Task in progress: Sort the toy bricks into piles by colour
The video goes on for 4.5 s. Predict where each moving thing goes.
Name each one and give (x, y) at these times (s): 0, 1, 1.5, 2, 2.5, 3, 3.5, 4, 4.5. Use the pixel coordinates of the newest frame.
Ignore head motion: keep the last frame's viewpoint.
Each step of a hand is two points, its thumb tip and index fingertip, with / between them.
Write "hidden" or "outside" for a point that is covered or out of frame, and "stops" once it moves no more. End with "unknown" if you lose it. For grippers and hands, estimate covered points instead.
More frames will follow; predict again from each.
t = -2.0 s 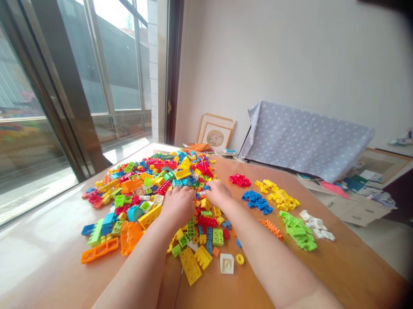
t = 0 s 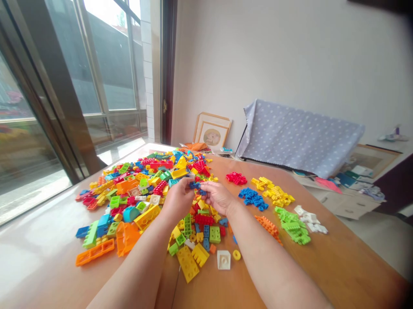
small blue brick: (203, 191) (248, 193) hidden hidden hidden hidden hidden hidden hidden
small blue brick: (194, 185) (250, 187) hidden hidden hidden hidden hidden hidden hidden
left hand: (193, 191)/(195, 181) (216, 202)/(220, 195) (217, 202)/(220, 199) (216, 202)/(219, 198) (216, 202)/(219, 199) (216, 203)/(218, 199) (218, 207)/(222, 203) (221, 215)/(225, 215) (215, 215)/(219, 214)
right hand: (200, 187)/(199, 187) (247, 194)/(248, 187) (263, 199)/(263, 193) (266, 199)/(266, 193) (263, 190)/(262, 185) (268, 188)/(262, 184) (250, 230)/(246, 222) (254, 229)/(250, 221) (244, 241)/(243, 241)

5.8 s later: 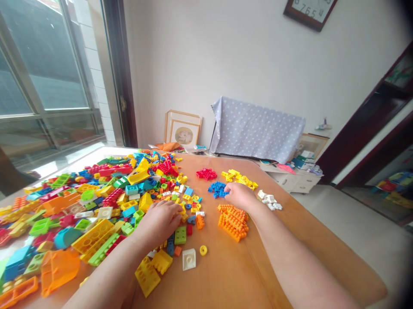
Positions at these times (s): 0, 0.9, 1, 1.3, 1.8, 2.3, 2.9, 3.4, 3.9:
small blue brick: hidden (191, 220) (191, 220) (189, 219) (210, 189) (211, 188) hidden hidden hidden
left hand: (182, 214)/(183, 215) (178, 213)/(177, 218) (176, 213)/(174, 220) (171, 211)/(166, 220) (169, 202)/(165, 211) (168, 197)/(162, 208) (157, 198)/(155, 201) (171, 235)/(171, 232) (177, 227)/(182, 219)
right hand: (229, 198)/(226, 194) (205, 200)/(203, 200) (196, 205)/(194, 204) (190, 209)/(188, 207) (211, 193)/(210, 191) (212, 193)/(211, 189) (207, 214)/(204, 212) (205, 219)/(202, 220) (202, 220)/(199, 220)

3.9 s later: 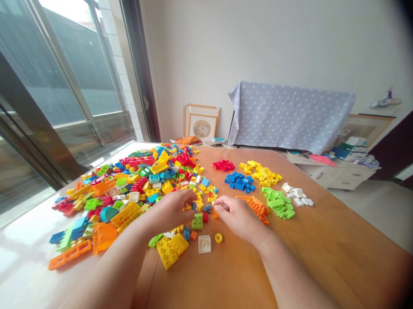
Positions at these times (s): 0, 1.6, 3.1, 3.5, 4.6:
right hand: (217, 209)/(213, 208) (212, 216)/(211, 221) (210, 219)/(213, 227) stops

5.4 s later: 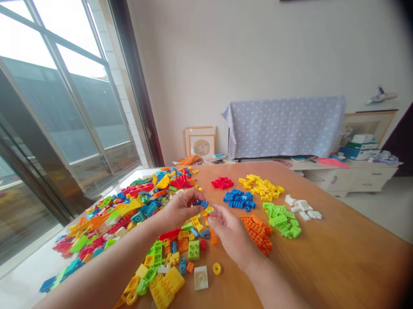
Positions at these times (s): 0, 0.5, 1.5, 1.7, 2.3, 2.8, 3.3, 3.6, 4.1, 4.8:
small blue brick: (203, 204) (207, 212) (201, 228) (201, 229) (238, 193) hidden hidden hidden hidden hidden
small orange brick: (214, 237) (214, 237) (214, 237) (214, 237) (214, 237) (214, 237) (214, 237) (214, 237) (213, 232) (248, 217)
left hand: (204, 209)/(204, 202) (210, 216)/(207, 208) (202, 227)/(200, 224) (202, 228)/(199, 227) (187, 216)/(187, 209) (167, 202)/(166, 199) (163, 201)/(162, 198) (160, 200)/(159, 197) (166, 202)/(164, 199) (166, 202)/(165, 199)
right hand: (210, 218)/(210, 207) (210, 218)/(210, 214) (204, 232)/(198, 226) (204, 233)/(197, 227) (237, 197)/(236, 193) (240, 194)/(243, 191) (234, 195)/(234, 192) (219, 216)/(219, 218) (217, 234)/(217, 234) (247, 212)/(251, 213)

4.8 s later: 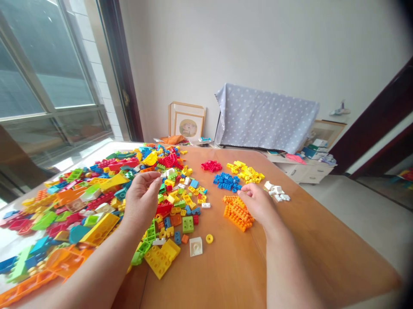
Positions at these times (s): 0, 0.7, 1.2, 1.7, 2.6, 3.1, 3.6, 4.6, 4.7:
white square brick: (196, 246) (196, 239) (198, 218) stops
left hand: (164, 178)/(161, 176) (158, 176)/(155, 174) (160, 180)/(158, 179) (177, 206)/(179, 198) (152, 195)/(154, 194) (157, 192)/(162, 185) (169, 195)/(171, 188) (179, 196)/(179, 189) (178, 195)/(178, 188)
right hand: (240, 193)/(242, 194) (200, 247)/(206, 231) (203, 217)/(203, 214) (200, 218)/(199, 218) (201, 218)/(203, 222) (201, 216)/(199, 216) (170, 233)/(168, 222) (175, 193)/(180, 191) (178, 190)/(182, 188)

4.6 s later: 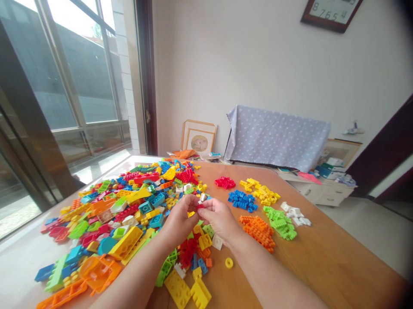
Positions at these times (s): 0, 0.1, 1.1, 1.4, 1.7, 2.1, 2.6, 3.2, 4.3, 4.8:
small red brick: (199, 206) (200, 204) (217, 189) (220, 186) hidden hidden hidden hidden hidden hidden
small red brick: hidden hidden hidden hidden hidden (185, 197) (198, 194) (227, 184) (221, 183) hidden
left hand: (201, 213)/(201, 206) (200, 212)/(200, 204) (162, 195)/(164, 190) (165, 199)/(168, 196) (172, 205)/(177, 204) (171, 202)/(175, 201) (176, 201)/(179, 201) (178, 200)/(178, 201) (175, 194)/(174, 195) (162, 188)/(161, 186)

